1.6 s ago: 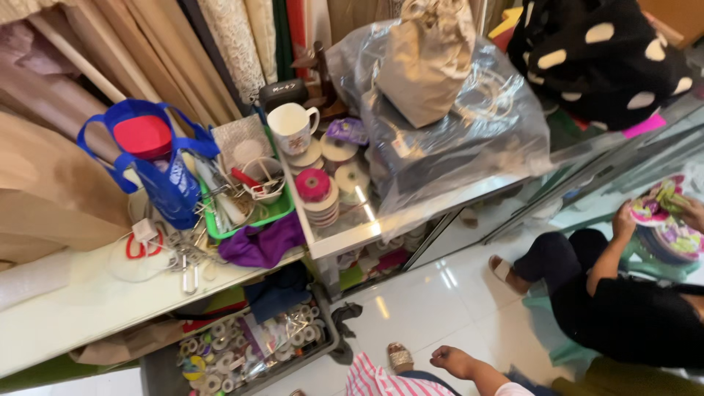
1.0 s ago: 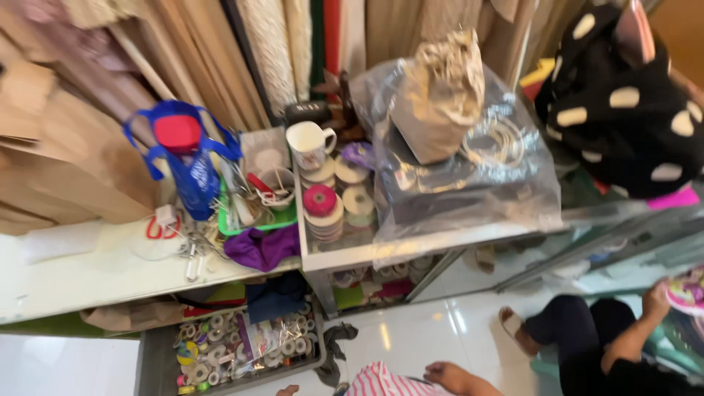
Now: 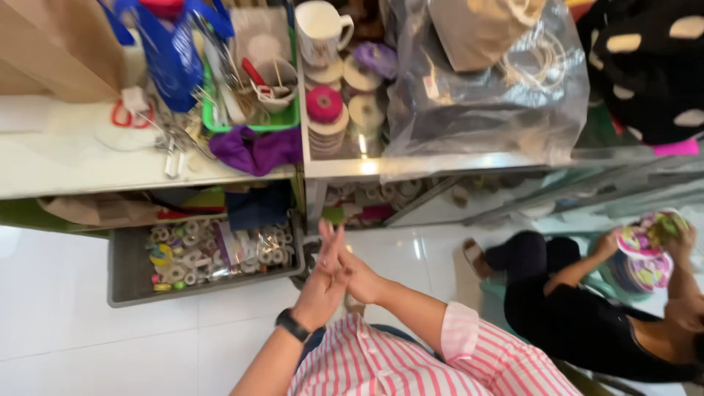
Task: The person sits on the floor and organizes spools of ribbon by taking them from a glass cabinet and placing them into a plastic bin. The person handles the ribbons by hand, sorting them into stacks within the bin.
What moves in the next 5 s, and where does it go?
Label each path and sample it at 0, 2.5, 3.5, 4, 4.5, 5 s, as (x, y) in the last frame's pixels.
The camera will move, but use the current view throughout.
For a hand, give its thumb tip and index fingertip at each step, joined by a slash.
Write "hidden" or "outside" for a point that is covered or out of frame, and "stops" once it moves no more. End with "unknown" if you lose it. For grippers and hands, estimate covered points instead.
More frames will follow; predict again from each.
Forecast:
purple cloth: (255, 148) hidden hidden hidden hidden (332, 250)

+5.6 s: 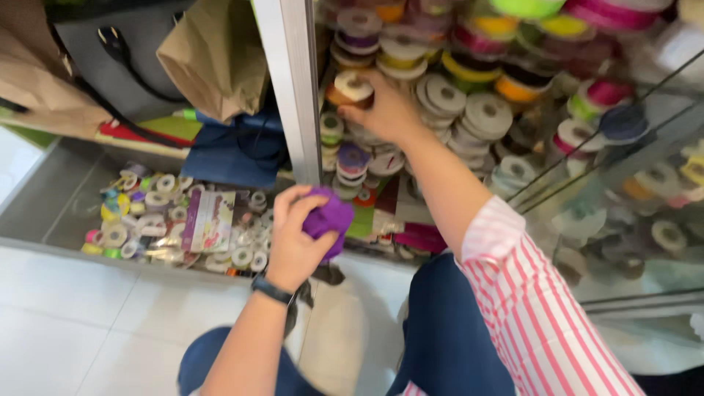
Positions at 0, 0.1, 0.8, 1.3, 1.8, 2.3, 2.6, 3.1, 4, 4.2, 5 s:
purple cloth: (328, 218) (343, 222) (356, 101) (366, 130) (366, 130) (366, 130) (366, 130) (366, 130) (486, 140) (514, 139) (505, 141)
gray plastic bin: (143, 211) (143, 211) (143, 211) (143, 211) (161, 226) (164, 252) (157, 268) (189, 313) (179, 309) (169, 312) (173, 296)
copper ribbon spool: (350, 90) (351, 95) (420, 147) (256, 237) (273, 272) (273, 272) (273, 272) (273, 272) hidden hidden hidden
yellow ribbon spool stack: (403, 55) (403, 55) (403, 55) (403, 55) (403, 55) (403, 55) (403, 55) (403, 55) (403, 55) (403, 55) (393, 68)
left hand: (335, 239)/(327, 211) (339, 242)/(343, 211) (378, 145)/(377, 116) (249, 227)/(237, 220) (279, 280)/(268, 279) (267, 328)/(260, 327) (292, 329)/(281, 326) (324, 323)/(305, 326) (350, 307)/(327, 319) (343, 313)/(331, 311) (334, 303)/(326, 284)
right hand: (340, 117)/(359, 84) (339, 116)/(353, 89) (400, 174)/(422, 137) (316, 262)/(302, 224) (335, 228)/(326, 211) (345, 218)/(337, 205) (335, 217)/(326, 204) (342, 217)/(333, 207) (483, 149)/(488, 121) (455, 129)/(467, 83) (389, 81)/(383, 53)

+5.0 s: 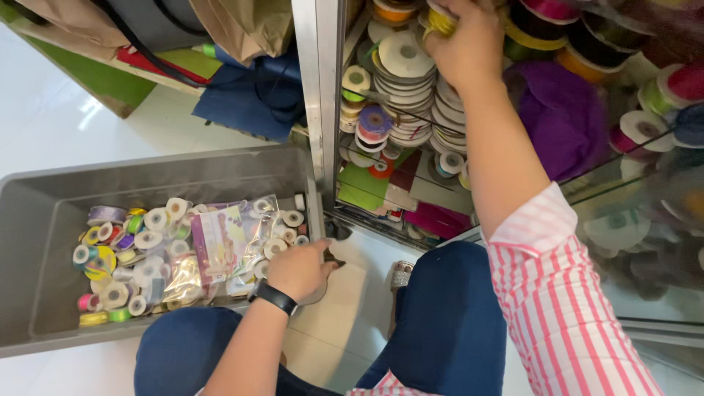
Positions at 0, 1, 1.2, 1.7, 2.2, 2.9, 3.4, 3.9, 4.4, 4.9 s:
yellow ribbon spool stack: (444, 18) (288, 254) (293, 265) (295, 275) (295, 282) stops
purple ribbon spool stack: hidden hidden hidden outside outside (331, 189) (297, 232) (299, 267) stops
orange ribbon spool: (394, 9) (394, 9) (394, 9) (394, 9) (394, 9) (394, 9) (394, 9) (400, 21) (372, 99) (292, 219)
left hand: (335, 270)/(331, 249) (303, 258)/(288, 229) (303, 274)/(299, 239) (308, 290)/(309, 251) (312, 267)/(313, 235) (301, 191)/(317, 168) (308, 246)/(302, 223) (311, 258)/(310, 232) (313, 199)/(311, 169) (303, 228)/(296, 200)
right hand: (435, 34)/outside (294, 213)/(290, 201) (368, 134)/(362, 134) (366, 0)/outside (384, 15)/outside (348, 221)/(328, 177) (372, 85)/(376, 82) (379, 37)/(410, 8) (368, 134)/(380, 120) (327, 243)/(313, 227)

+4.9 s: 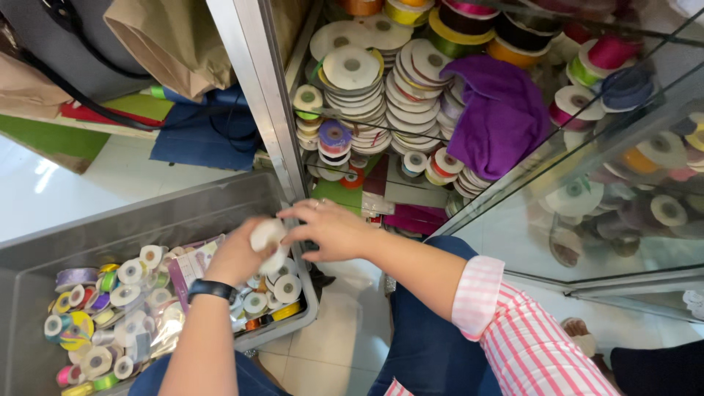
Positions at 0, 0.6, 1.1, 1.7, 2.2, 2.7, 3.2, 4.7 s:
orange ribbon spool: (268, 244) (236, 278) (211, 304) stops
orange and yellow spool stack: (361, 6) hidden hidden (355, 24) (331, 143) (258, 224) (262, 256) (284, 287)
left hand: (281, 251)/(270, 225) (295, 275)/(295, 244) (299, 283)/(299, 249) (313, 262)/(306, 226) (290, 225)/(278, 185) (267, 243)/(240, 218) (267, 254)/(248, 256) (293, 261)/(275, 238)
right hand: (305, 261)/(288, 248) (326, 37)/outside outside (346, 67)/outside (327, 204)/(344, 143) (273, 274)/(256, 234) (261, 305)/(248, 246) (300, 274)/(274, 239)

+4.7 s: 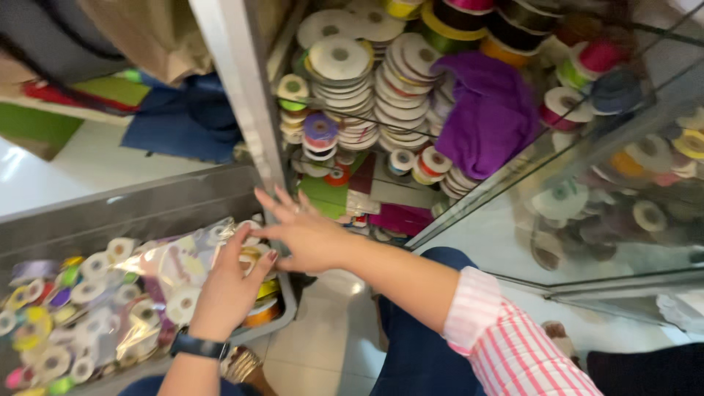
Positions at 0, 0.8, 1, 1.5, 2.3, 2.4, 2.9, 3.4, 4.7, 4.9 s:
purple cloth: (489, 113) (489, 113) (489, 113) (496, 84) (317, 61) (321, 98) outside hidden hidden hidden
orange and yellow spool stack: (260, 288) (227, 271) stops
large green ribbon spool: hidden hidden hidden hidden hidden hidden hidden hidden outside (383, 27)
left hand: (268, 261)/(249, 236) (362, 143)/(339, 99) (363, 143)/(339, 98) (327, 246)/(316, 205) (316, 240)/(308, 208) (316, 238)/(308, 206) (309, 240)/(305, 211) (307, 237)/(301, 206) (314, 230)/(311, 201) (323, 231)/(316, 199)
right hand: (275, 275)/(248, 237) (389, 103)/(400, 63) (389, 103)/(399, 64) (443, 112)/(442, 72) (358, 73)/(335, 66) (375, 101)/(347, 100) outside outside outside (394, 59)/(412, 30)

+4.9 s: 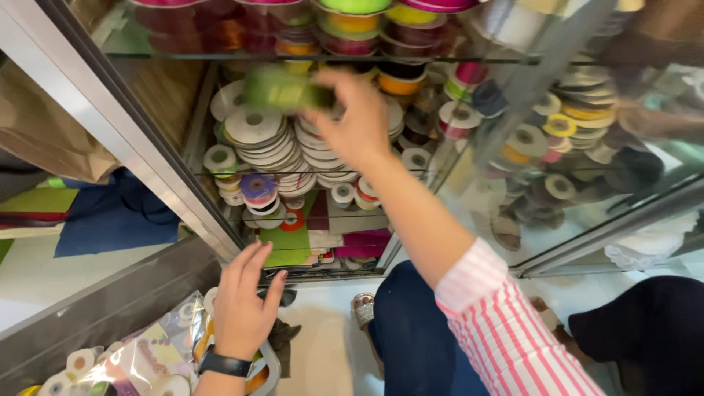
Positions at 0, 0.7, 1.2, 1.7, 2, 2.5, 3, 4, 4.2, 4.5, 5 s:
large green ribbon spool: (286, 90) (285, 268) (291, 281) (288, 249) (289, 261) (270, 248) (293, 229) (293, 227) (287, 233) (249, 229) (240, 228)
left hand: (283, 279)/(271, 250) (270, 279)/(247, 248) (217, 268)/(231, 253) (279, 297)/(236, 239) (287, 282)/(268, 255) (258, 270)/(242, 250) (254, 272)/(246, 264) (295, 282)/(294, 285) (294, 280)/(289, 281) (250, 271)/(257, 284) (236, 265)/(231, 266)
right hand: (303, 113)/(313, 86) (289, 261)/(285, 241) (284, 286)/(279, 254) (289, 271)/(287, 234) (287, 287)/(281, 233) (295, 250)/(294, 200) (318, 211)/(313, 190) (328, 211)/(319, 194) (321, 216)/(313, 197) (291, 295)/(296, 197) (294, 243)/(302, 206)

